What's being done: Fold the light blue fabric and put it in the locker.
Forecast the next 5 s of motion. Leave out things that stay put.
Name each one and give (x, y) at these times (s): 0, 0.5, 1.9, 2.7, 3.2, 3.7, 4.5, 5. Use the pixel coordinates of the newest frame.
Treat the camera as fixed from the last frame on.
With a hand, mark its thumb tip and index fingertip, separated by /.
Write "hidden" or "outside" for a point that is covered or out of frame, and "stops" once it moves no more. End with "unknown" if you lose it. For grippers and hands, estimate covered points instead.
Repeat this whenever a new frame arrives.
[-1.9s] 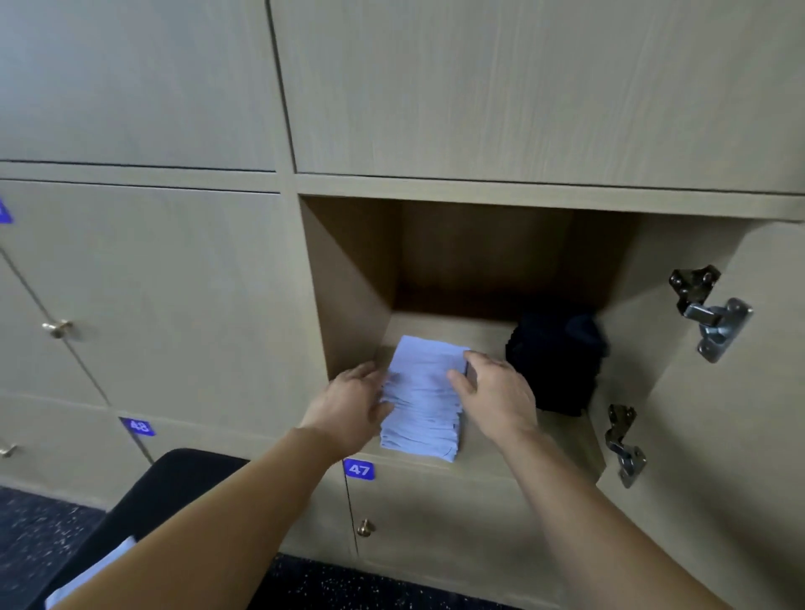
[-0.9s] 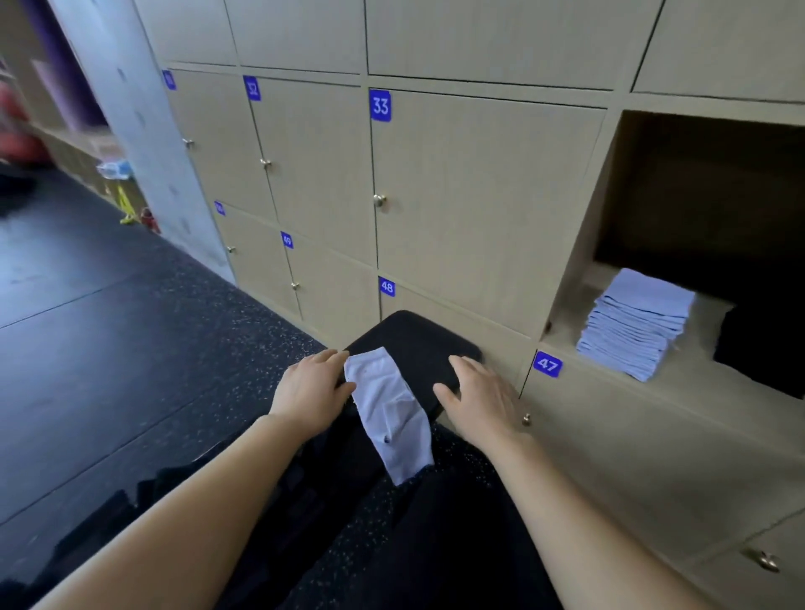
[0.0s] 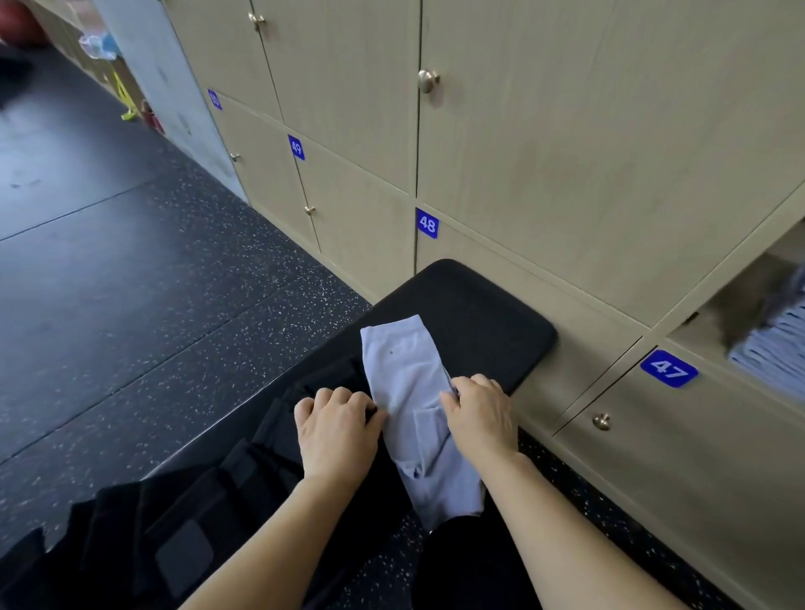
light blue fabric sleeve: (414, 413) (411, 407) (572, 307) (617, 351) (797, 325) outside outside outside
left hand: (382, 403)/(371, 407) (376, 394)/(374, 406) (409, 19)/(469, 207) (610, 154)/(470, 278) (730, 174)/(626, 303) outside outside outside
right hand: (446, 387)/(454, 400) (447, 379)/(445, 388) (736, 100)/(804, 120) (694, 371)/(655, 319) outside outside outside outside

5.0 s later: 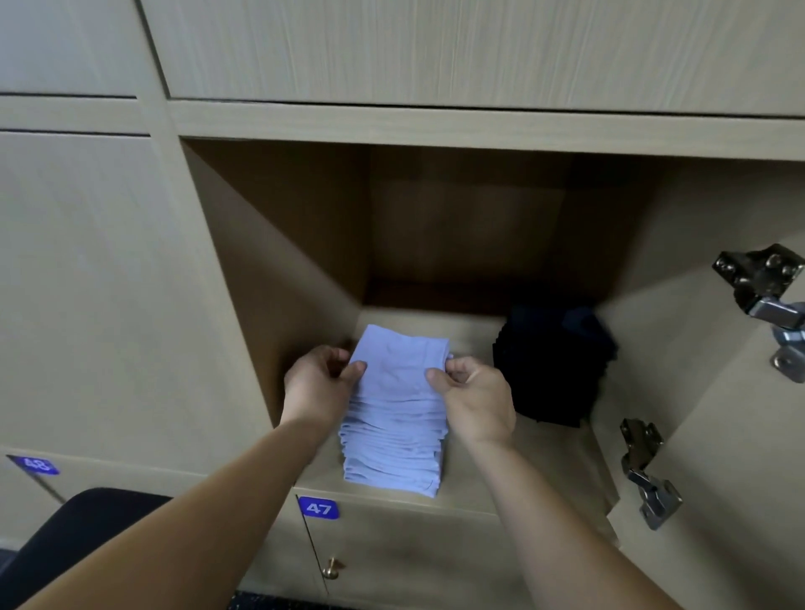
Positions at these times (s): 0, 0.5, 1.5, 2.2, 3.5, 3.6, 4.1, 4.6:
left hand: (360, 359)/(350, 359) (371, 360)/(370, 349) (392, 374)/(383, 342) (388, 382)/(373, 339) outside outside outside outside
right hand: (431, 366)/(439, 364) (432, 358)/(444, 362) (407, 377)/(428, 343) (415, 371)/(435, 335) outside outside outside outside

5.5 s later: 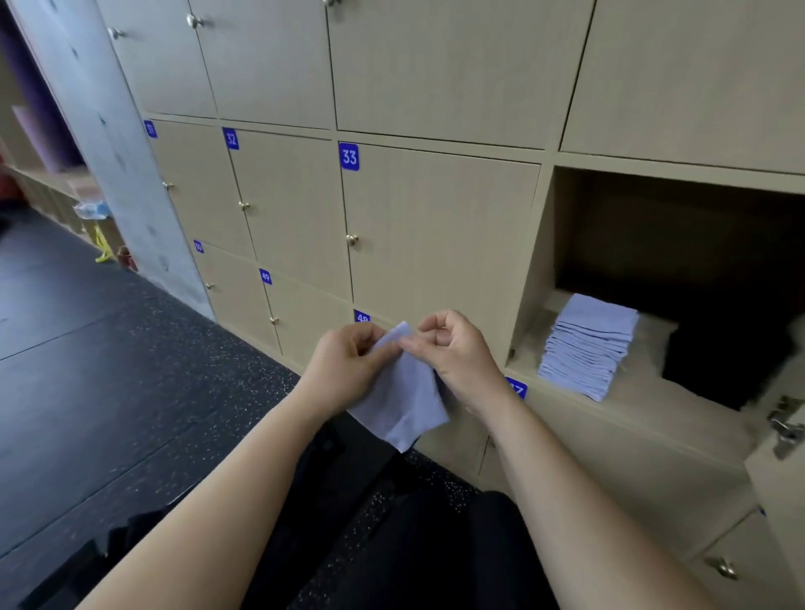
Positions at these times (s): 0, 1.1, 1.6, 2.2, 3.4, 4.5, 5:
light blue fabric sleeve: (400, 396) (438, 377) (502, 349) (589, 363) (600, 306) (596, 314) (596, 314)
left hand: (401, 340)/(391, 358) (402, 309)/(407, 350) (468, 304)/(454, 347) (546, 345)/(538, 367) (572, 298)/(567, 299) (591, 327)/(588, 308) (604, 335)/(576, 296)
right hand: (398, 339)/(416, 330) (473, 348)/(490, 360) (521, 355)/(522, 355) (611, 383)/(619, 380) (632, 310)/(640, 309) (600, 326)/(614, 310) (606, 315)/(618, 298)

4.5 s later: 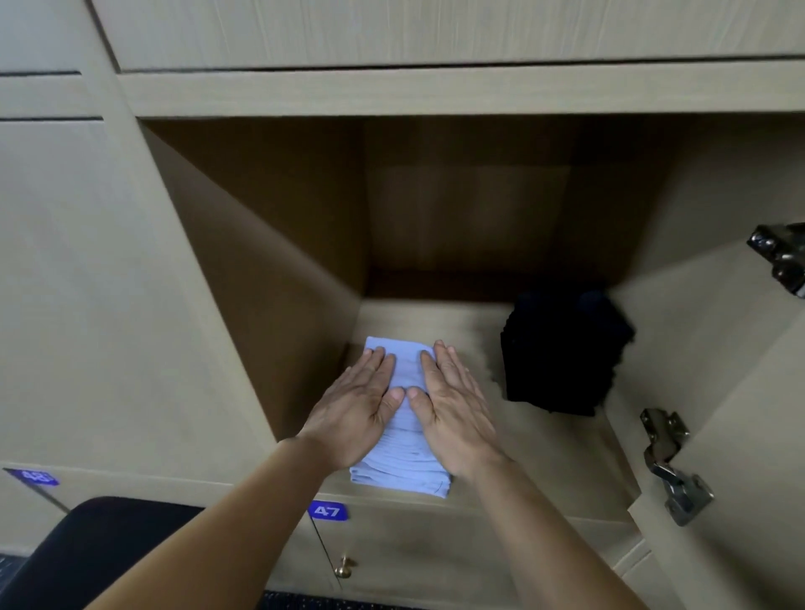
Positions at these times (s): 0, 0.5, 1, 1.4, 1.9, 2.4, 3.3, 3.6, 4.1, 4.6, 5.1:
light blue fabric sleeve: (405, 365) (405, 365) (402, 355) (399, 356) (416, 329) (445, 302) (467, 297) (469, 298) (478, 298) (468, 292) (468, 292)
stack of folded light blue fabrics: (402, 425) (402, 425) (392, 410) (392, 406) (413, 376) (442, 342) (464, 337) (464, 338) (472, 339) stops
left hand: (400, 387)/(391, 348) (416, 415)/(366, 344) (411, 476)/(331, 381) (422, 496)/(348, 404) (442, 448)/(377, 375) (464, 404)/(408, 348) (480, 384)/(441, 323) (454, 374)/(444, 313) (454, 366)/(442, 297) (486, 322)/(477, 292) (482, 326)/(470, 287)
right hand: (412, 382)/(425, 343) (411, 371)/(424, 329) (392, 449)/(416, 393) (408, 459)/(414, 382) (432, 419)/(433, 348) (461, 371)/(460, 312) (487, 360)/(484, 305) (484, 359)/(484, 301) (489, 359)/(489, 303) (493, 310)/(503, 285) (497, 315)/(506, 288)

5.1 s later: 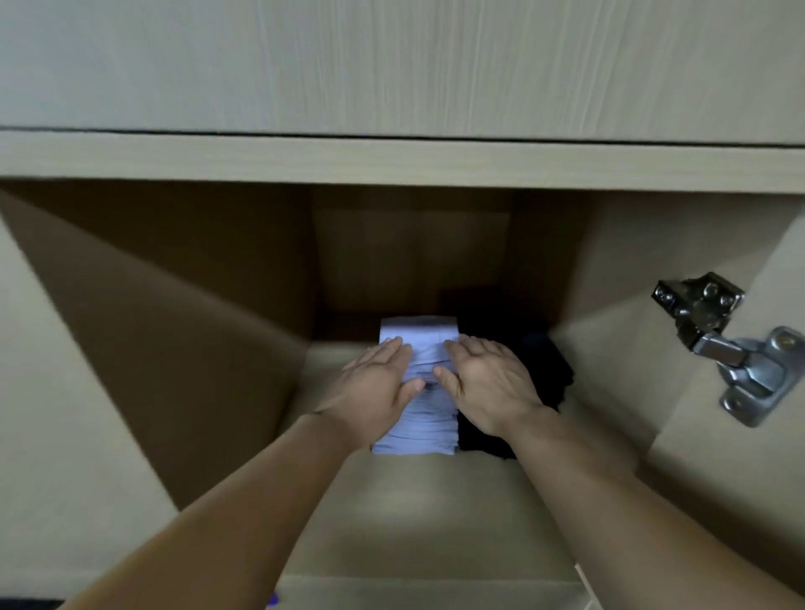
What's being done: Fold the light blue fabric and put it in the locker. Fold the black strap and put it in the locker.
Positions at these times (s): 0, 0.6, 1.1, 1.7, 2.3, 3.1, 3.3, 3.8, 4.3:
left hand: (420, 375)/(409, 334) outside/(80, 530) unknown
right hand: (435, 364)/(446, 334) (306, 561)/(317, 477) unknown

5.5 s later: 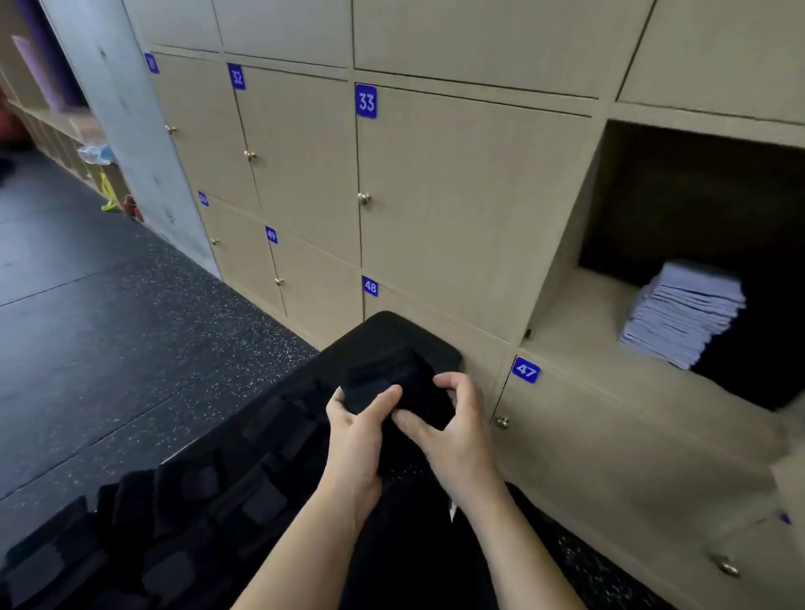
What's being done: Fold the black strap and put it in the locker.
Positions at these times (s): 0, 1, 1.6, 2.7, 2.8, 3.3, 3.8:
bunch of folded black straps: (377, 392) (554, 359) (532, 351) (518, 364) (511, 359) (521, 353) (514, 345)
small folded black strap: (423, 387) (583, 360) (559, 341) (578, 323) (578, 323) hidden hidden
folded black strap: hidden hidden hidden (528, 359) (535, 359) (579, 335) (563, 332)
left hand: (402, 387)/(364, 375) (537, 356)/(534, 353) (521, 356)/(517, 357) (492, 350)/(503, 354) (497, 349)/(502, 350) (500, 351)/(496, 349) (494, 348)/(492, 344)
right hand: (395, 413)/(430, 380) (604, 353)/(607, 355) (573, 337)/(575, 331) (540, 357)/(545, 347) (549, 351)/(550, 341) (597, 330)/(600, 322) (580, 320)/(578, 316)

